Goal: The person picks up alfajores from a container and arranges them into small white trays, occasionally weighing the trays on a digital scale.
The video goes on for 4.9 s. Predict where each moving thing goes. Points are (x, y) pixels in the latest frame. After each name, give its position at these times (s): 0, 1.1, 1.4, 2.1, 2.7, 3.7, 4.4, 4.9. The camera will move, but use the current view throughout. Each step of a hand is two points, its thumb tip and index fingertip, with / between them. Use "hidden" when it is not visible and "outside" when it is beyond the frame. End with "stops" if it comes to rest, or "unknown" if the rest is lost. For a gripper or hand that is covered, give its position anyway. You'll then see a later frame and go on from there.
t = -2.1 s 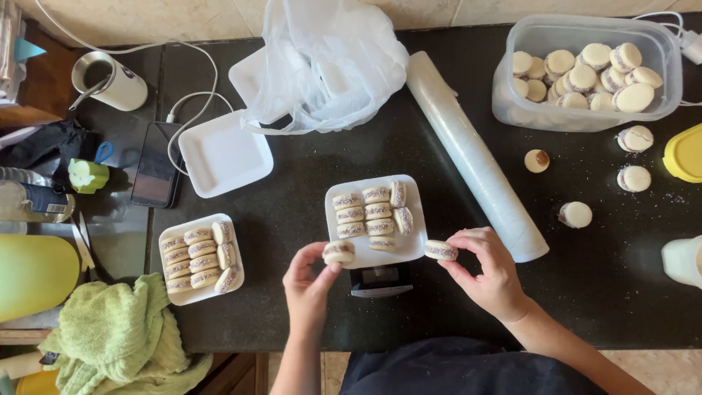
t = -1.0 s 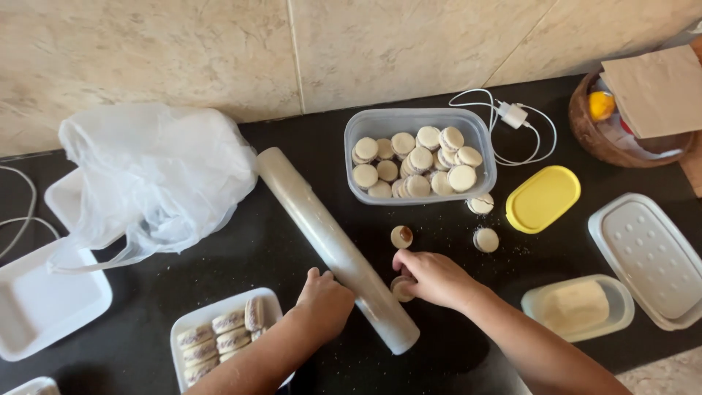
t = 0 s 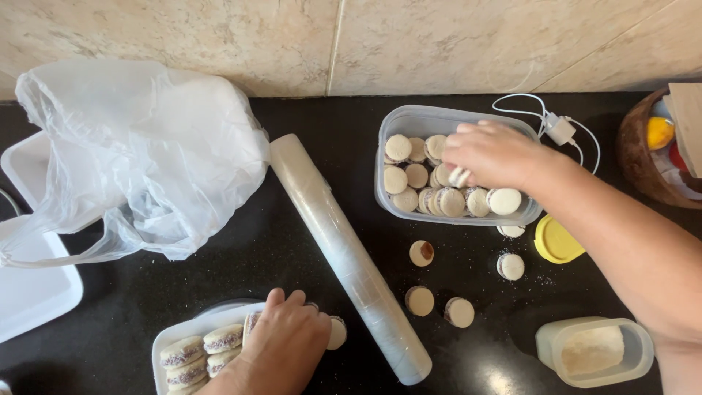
alfajor: hidden hidden (469, 142) (470, 144) outside outside outside hidden
left hand: (311, 332)/(313, 340) (316, 349)/(311, 353) (319, 351)/(314, 361) (301, 366)/(308, 361) outside outside outside outside
right hand: (470, 183)/(454, 169) (477, 129)/(480, 129) (469, 166)/(486, 143) (479, 149)/(487, 140) outside (365, 354)/(367, 336) (324, 349)/(336, 314) (326, 357)/(337, 329)

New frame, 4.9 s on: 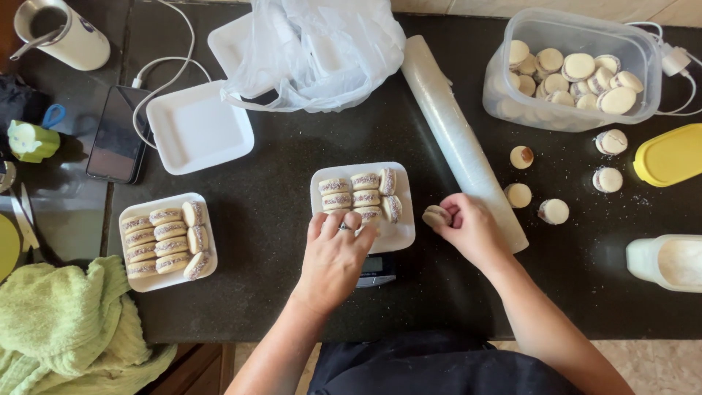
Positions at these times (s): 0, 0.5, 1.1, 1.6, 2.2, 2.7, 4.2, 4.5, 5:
white foam tray of alfajores: (363, 208) (363, 208) (363, 208) (363, 208) (363, 208) (363, 208) (335, 205) (280, 189) (273, 194)
alfajor: (437, 217) (413, 236) (407, 235) (403, 235) (396, 236) (396, 236) (368, 226) (315, 192) (306, 193)
alfajor: hidden hidden (333, 229) (334, 240) (334, 240) (334, 240) (308, 236) (265, 220) (265, 226)
left hand: (369, 235)/(367, 233) (373, 238)/(368, 238) (340, 238)/(321, 227) (406, 238)/(401, 236) (399, 255)/(381, 231) (228, 247)/(237, 231) (277, 214)/(281, 194) (227, 213)/(227, 197) (230, 225)/(224, 216)
right hand: (435, 229)/(446, 209) (420, 244)/(423, 226) (371, 235)/(371, 229) (421, 248)/(436, 236) (421, 250)/(430, 230) (488, 217)/(495, 209) (366, 183)/(370, 164) (292, 154)/(305, 143) (260, 134)/(277, 121)

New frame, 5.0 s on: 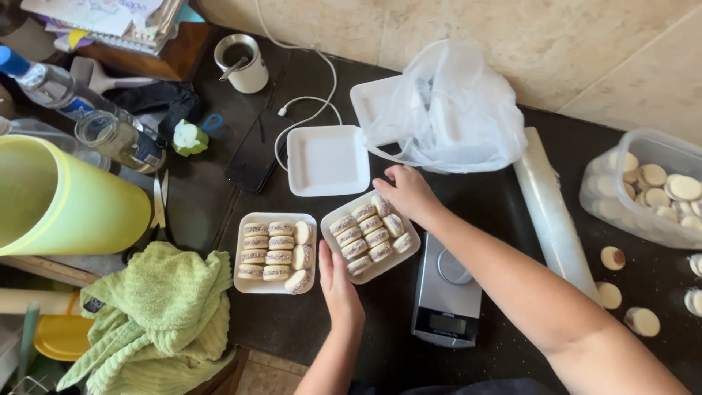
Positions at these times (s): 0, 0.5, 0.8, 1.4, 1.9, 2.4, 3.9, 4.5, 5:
white foam tray of alfajores: (370, 236) (364, 230) (354, 198) (371, 193) stops
white foam tray: (328, 160) (309, 125) (428, 217) (455, 267) (460, 271) stops
alfajor: (403, 242) (396, 241) (397, 228) (399, 202) stops
alfajor: (360, 264) (354, 261) (354, 221) (354, 215) stops
alfajor: hidden hidden hidden hidden hidden hidden hidden (644, 216) (661, 212)
alfajor: hidden hidden hidden hidden hidden hidden hidden (659, 221) (674, 219)
left hand: (335, 256)/(322, 245) (380, 265)/(327, 243) (372, 236)/(328, 204) (388, 262)/(349, 226) (452, 317)/(459, 292) (447, 312)/(469, 299) (554, 276)/(554, 265) (497, 234)/(504, 232) (529, 301)/(532, 285)
right hand: (376, 181)/(386, 172) (358, 146)/(365, 153) (477, 238)/(483, 248) (493, 293)/(498, 304) (543, 320)/(545, 314) outside/(696, 277) (690, 218)/(674, 216) (681, 231)/(652, 214) (685, 226)/(653, 207)

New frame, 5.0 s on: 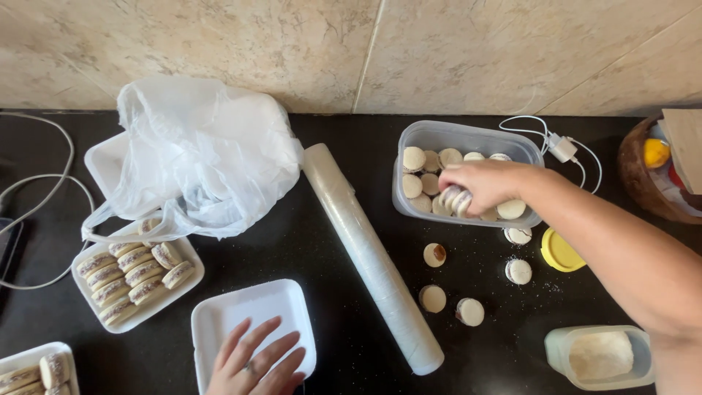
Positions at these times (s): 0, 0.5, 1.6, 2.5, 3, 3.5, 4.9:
alfajor: (452, 199) (308, 301) (239, 313) (228, 319) (229, 316) (233, 322) (231, 328)
alfajor: (463, 203) (323, 317) (254, 333) (248, 317) (260, 315) stops
alfajor: hidden hidden hidden hidden (465, 182) (478, 173) (193, 386)
left hand: (304, 374)/(301, 355) (301, 331)/(289, 298) (237, 327)/(231, 306) (228, 338)/(220, 307) (227, 333)/(226, 306) (229, 337)/(231, 307) (209, 359)/(216, 310)
right hand: (471, 210)/(445, 195) (320, 324)/(297, 296) (256, 336)/(244, 329) (248, 329)/(238, 309) (403, 232)/(408, 218) (483, 183)/(471, 172) (227, 361)/(221, 358)

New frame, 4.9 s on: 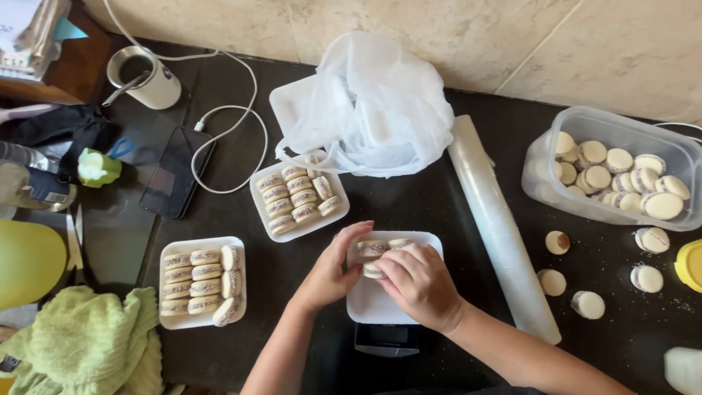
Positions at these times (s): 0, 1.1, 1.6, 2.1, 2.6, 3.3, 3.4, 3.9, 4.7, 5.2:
alfajor: (375, 270) (376, 255) (374, 260) (372, 259) (375, 259) (374, 260) (373, 260) (373, 259) (374, 258) (379, 256)
alfajor: hidden hidden hidden hidden hidden (420, 269) (405, 271) (405, 262) (402, 263) (400, 276)
left hand: (353, 268)/(370, 227) (370, 273)/(370, 223) (361, 270)/(368, 226) (358, 270)/(367, 225) (362, 269)/(375, 224) (362, 269)/(372, 228) (364, 270)/(372, 228) (365, 268)/(372, 227) (370, 270)/(375, 224) (371, 273)/(372, 224)
right hand: (377, 269)/(377, 264) (370, 264)/(374, 252) (627, 165)/(649, 151) (635, 175)/(653, 158) (637, 162)/(657, 137) (423, 276)/(420, 258) (408, 274)/(408, 262) (406, 273)/(420, 243) (394, 275)/(411, 235) (452, 293)/(441, 261)

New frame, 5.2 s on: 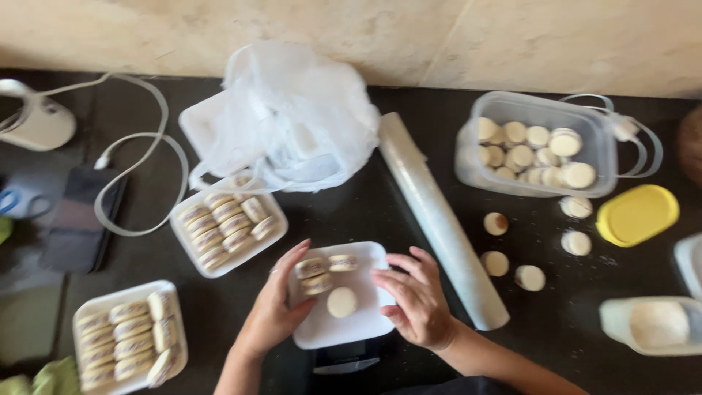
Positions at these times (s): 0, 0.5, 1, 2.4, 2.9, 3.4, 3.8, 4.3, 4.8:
alfajor: (577, 176) (577, 176) (577, 176) (574, 177) (601, 181) (525, 251) (523, 244) stops
alfajor: hidden hidden hidden hidden hidden hidden (566, 160) (336, 268) (296, 315)
left hand: (314, 300)/(305, 250) (306, 311)/(290, 257) (311, 303)/(292, 247) (478, 249)/(479, 224) (534, 178)/(522, 163) (530, 191)/(512, 165) (568, 172)/(574, 147) (342, 268)/(323, 262) (307, 314)/(280, 310)
right hand: (386, 316)/(375, 280) (521, 190)/(531, 189) (544, 149)/(555, 139) (582, 186)/(565, 163) (613, 192)/(610, 174) (543, 253)/(530, 245) (577, 163)/(562, 151) (545, 152)/(533, 154) (522, 149)/(520, 146)

